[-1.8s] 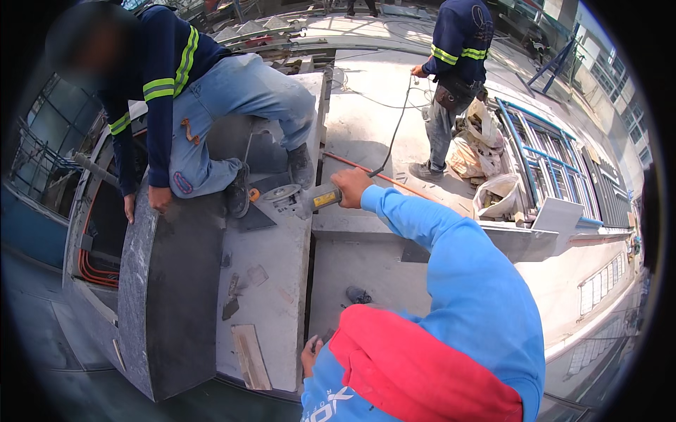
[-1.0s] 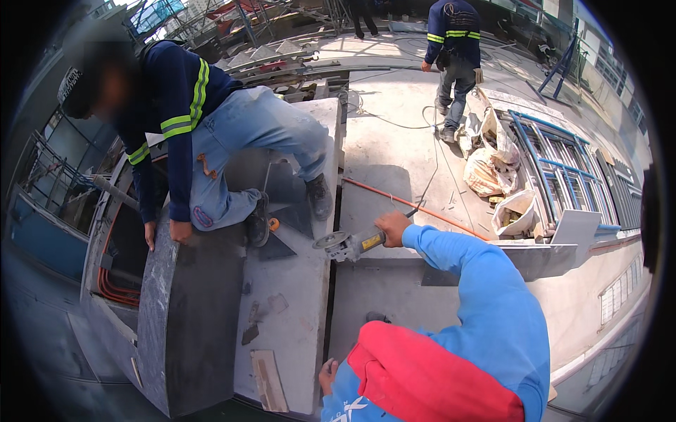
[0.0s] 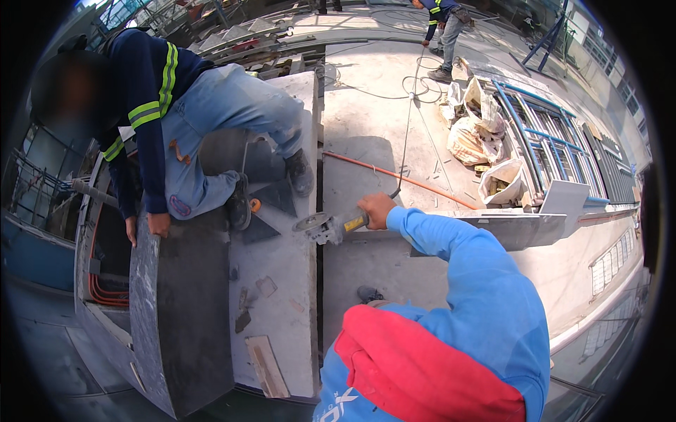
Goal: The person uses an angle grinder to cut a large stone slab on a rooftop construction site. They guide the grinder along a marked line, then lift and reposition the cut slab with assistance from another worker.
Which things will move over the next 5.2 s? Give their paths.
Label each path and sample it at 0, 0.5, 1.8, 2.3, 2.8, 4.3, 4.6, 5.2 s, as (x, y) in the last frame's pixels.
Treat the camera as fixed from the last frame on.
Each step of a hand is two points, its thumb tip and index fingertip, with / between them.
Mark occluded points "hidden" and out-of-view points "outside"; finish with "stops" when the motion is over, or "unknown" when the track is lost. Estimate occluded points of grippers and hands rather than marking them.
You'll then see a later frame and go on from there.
grey corded angle grinder: (345, 224) (354, 207) (262, 385) (244, 417) (234, 402) (208, 408) (201, 389) (211, 368)
left hand: (323, 364)/(323, 365) (318, 371)/(317, 371) (267, 380)/(267, 375) outside/(244, 412) (211, 411)/(231, 389) (182, 411)/(192, 392) (169, 398)/(176, 388) (158, 397)/(156, 393)
right hand: (369, 219)/(362, 208) (378, 203)/(371, 193) (305, 379)/(281, 364) outside/(270, 416) outside/(262, 412) outside/(232, 415) (230, 416)/(225, 406) (239, 395)/(237, 387)

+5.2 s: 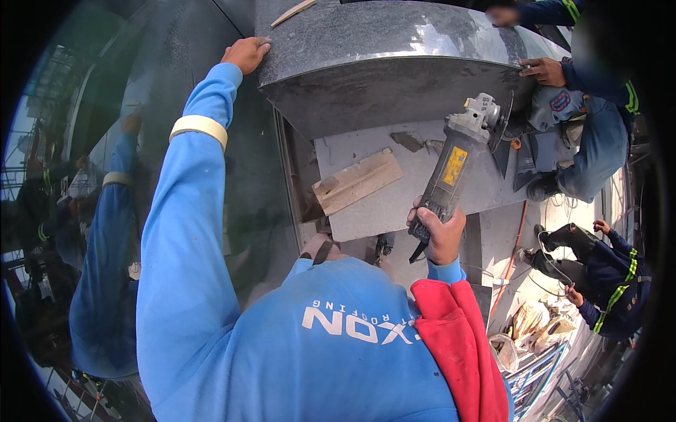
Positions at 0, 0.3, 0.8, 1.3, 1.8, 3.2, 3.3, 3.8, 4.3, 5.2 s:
grey corded angle grinder: (455, 165) (414, 131) (276, 11) (268, 34) (267, 33) (430, 195) (432, 198) (413, 167) outside (302, 3)
left hand: (266, 45)/(266, 39) (273, 31)/(265, 20) (253, 0)/(278, 9) outside/(289, 7) outside/(288, 7) (318, 185)/(323, 202) (315, 188)/(319, 205) (388, 167)/(391, 156) outside/(288, 6) outside/(309, 8)
right hand: (421, 209)/(425, 200) (371, 171)/(371, 167) (234, 45)/(244, 40) (235, 78)/(253, 69) (238, 83)/(254, 71) (410, 216)/(424, 219) (411, 215)/(424, 218) (373, 200)/(384, 194) (239, 33)/(249, 28) (268, 19)/(275, 20)

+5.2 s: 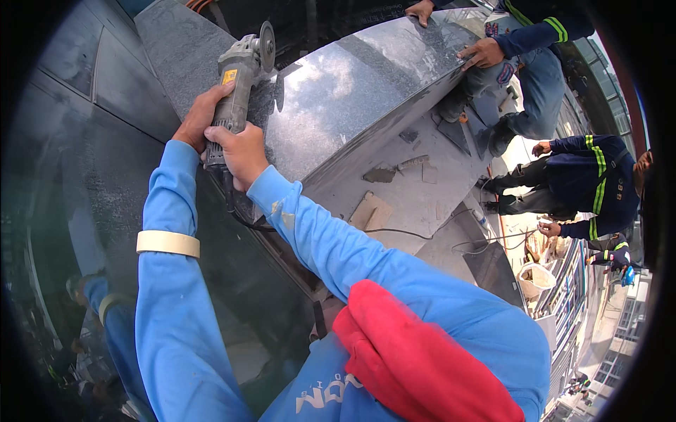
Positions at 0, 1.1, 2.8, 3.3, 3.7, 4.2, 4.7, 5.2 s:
grey corded angle grinder: (236, 90) (236, 86) (249, 73) (316, 50) (335, 57) (332, 63) (332, 73) (327, 70)
clear-framed tinted glasses: hidden hidden hidden hidden hidden (475, 225) (534, 367) (593, 289)
left hand: (231, 82)/(240, 90) (217, 69)/(236, 80) (164, 66)/(176, 66) unknown
right hand: (209, 131)/(214, 126) (212, 129)/(216, 128) (225, 126)/(230, 122) (297, 105)/(294, 102) (308, 113)/(305, 106) (313, 132)/(315, 124) stops

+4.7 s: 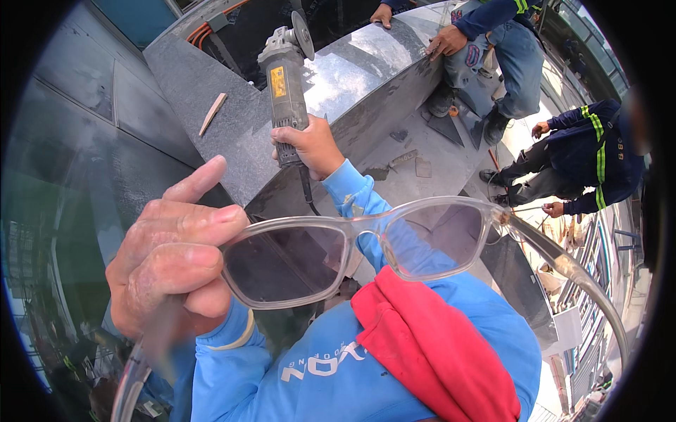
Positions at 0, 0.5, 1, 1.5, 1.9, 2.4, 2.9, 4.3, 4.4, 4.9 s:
grey corded angle grinder: (285, 84) (282, 83) (279, 85) (284, 93) (283, 93) (272, 87) (277, 102) (272, 109) (270, 109) (249, 104)
clear-framed tinted glasses: (361, 237) (396, 139) (320, 164) (431, 209) (435, 115) (496, 105) hidden hidden hidden hidden
left hand: (211, 333)/(217, 256) (253, 218)/(244, 129) (131, 279)/(159, 171) (120, 328)/(147, 168) (336, 149)/(297, 77) (304, 228)/(319, 93) outside/(65, 343) unknown
right hand: (275, 132)/(280, 129) (275, 133)/(282, 128) (270, 137)/(276, 129) (276, 146)/(278, 138) (279, 143)/(284, 136) (275, 143)/(279, 135) (275, 153)/(279, 143) (273, 158)/(277, 150) (271, 159)/(273, 151) (249, 155)/(253, 146)

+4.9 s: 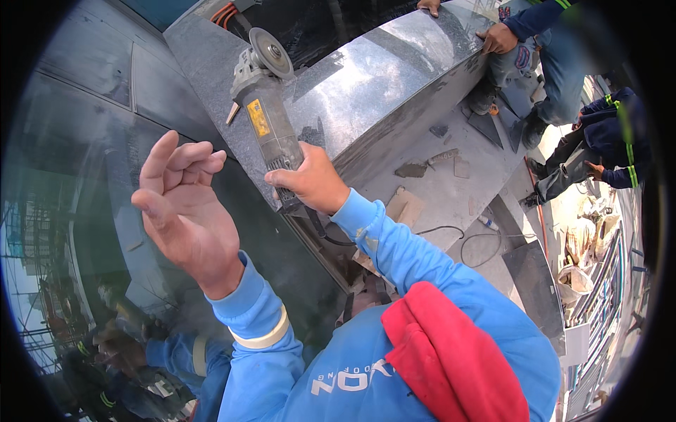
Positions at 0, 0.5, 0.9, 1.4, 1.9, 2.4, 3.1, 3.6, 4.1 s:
grey corded angle grinder: (267, 116) (275, 111) (261, 118) (255, 108) (257, 100) (262, 100) stops
left hand: (94, 252)/(141, 135) outside/(98, 401) outside/(81, 381) (248, 93)/(264, 108) (254, 89)/(265, 99) (261, 89)/(268, 93) stops
right hand: (269, 180)/(274, 164) (278, 172)/(282, 161) (264, 176)/(269, 161) (239, 159)/(245, 149) (238, 143)/(242, 138) (244, 140)/(247, 139) stops

